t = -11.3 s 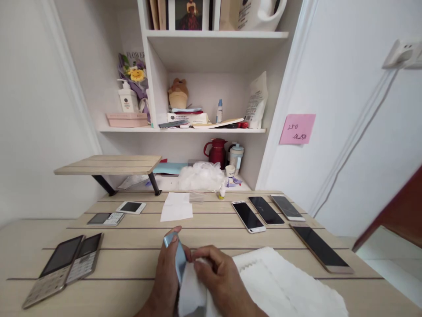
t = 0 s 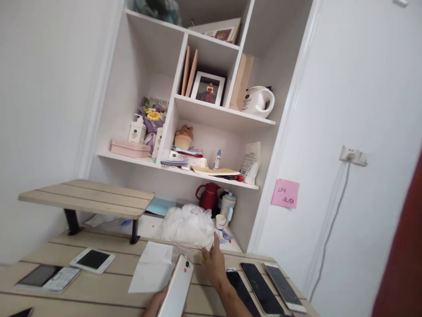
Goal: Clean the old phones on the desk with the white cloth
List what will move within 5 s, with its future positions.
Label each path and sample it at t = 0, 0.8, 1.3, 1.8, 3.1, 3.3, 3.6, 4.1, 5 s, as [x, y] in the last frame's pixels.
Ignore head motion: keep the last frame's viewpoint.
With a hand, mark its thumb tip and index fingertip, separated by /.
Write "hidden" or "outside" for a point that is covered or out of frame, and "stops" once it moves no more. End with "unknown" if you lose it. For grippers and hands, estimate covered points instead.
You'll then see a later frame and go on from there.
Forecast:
gold phone: hidden [178, 304] [177, 304] [175, 301] [167, 295] [167, 293] [170, 296] [176, 303] [170, 297]
right hand: [206, 245]/[212, 233] [199, 298]/[201, 272] [198, 299]/[197, 274] [190, 313]/[189, 284] outside/[170, 314] outside/[172, 311] [192, 305]/[188, 288] [203, 294]/[199, 278] [185, 313]/[180, 301]

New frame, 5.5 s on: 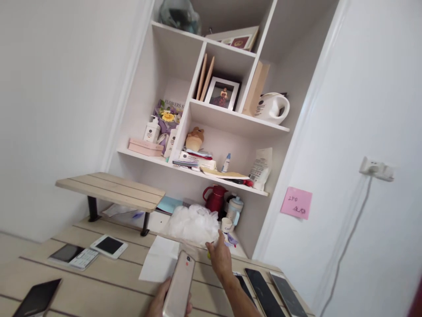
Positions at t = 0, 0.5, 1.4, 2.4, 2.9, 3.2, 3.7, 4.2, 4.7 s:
gold phone: [179, 285] [181, 288] [161, 275] [188, 302] [193, 307] [195, 304] [196, 304] [198, 303] [192, 316]
left hand: [175, 277]/[187, 290] [176, 278]/[187, 288] [158, 270]/[166, 268] [185, 289]/[193, 288] [186, 288]/[195, 294] [189, 289]/[198, 297] [187, 297]/[191, 293] [187, 291]/[195, 300] [190, 295]/[198, 303]
right hand: [212, 243]/[219, 232] [209, 249]/[220, 237] outside outside/[184, 306] outside/[190, 301] outside/[183, 310] outside outside outside/[198, 303]

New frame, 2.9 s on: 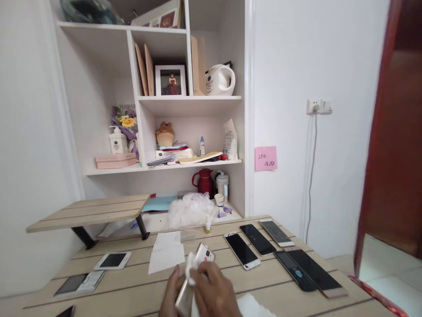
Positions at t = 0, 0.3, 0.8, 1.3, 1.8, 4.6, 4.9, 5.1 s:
gold phone: [194, 276] [196, 273] [197, 273] [196, 272] [194, 283] hidden [188, 279] [185, 282]
white cloth: [192, 273] [183, 282] [181, 291] [181, 287] [199, 294] [209, 283] [201, 292] [191, 284]
right hand: [197, 286]/[188, 274] [189, 297]/[184, 283] [180, 306]/[180, 295] [186, 298]/[178, 295] [203, 279]/[191, 272] [215, 264]/[209, 246] [207, 276]/[196, 262] [198, 292]/[186, 281]

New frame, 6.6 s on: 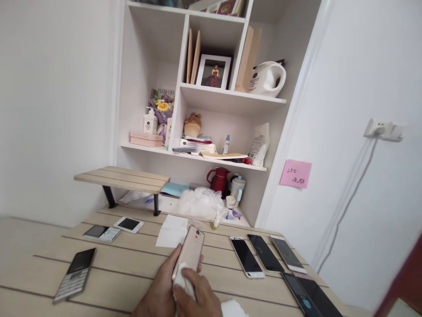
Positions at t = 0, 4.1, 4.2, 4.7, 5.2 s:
gold phone: [188, 258] [194, 258] [196, 261] [206, 264] [206, 265]
white cloth: [184, 279] [197, 258] [209, 252] [216, 275] [215, 275]
left hand: [188, 246]/[200, 253] [191, 256]/[196, 248] [194, 261]/[200, 244] [205, 273]/[216, 256] [207, 273]/[214, 252]
right hand: [186, 291]/[181, 284] [200, 272]/[192, 266] [211, 266]/[205, 257] [225, 254]/[221, 242] [224, 255]/[219, 243]

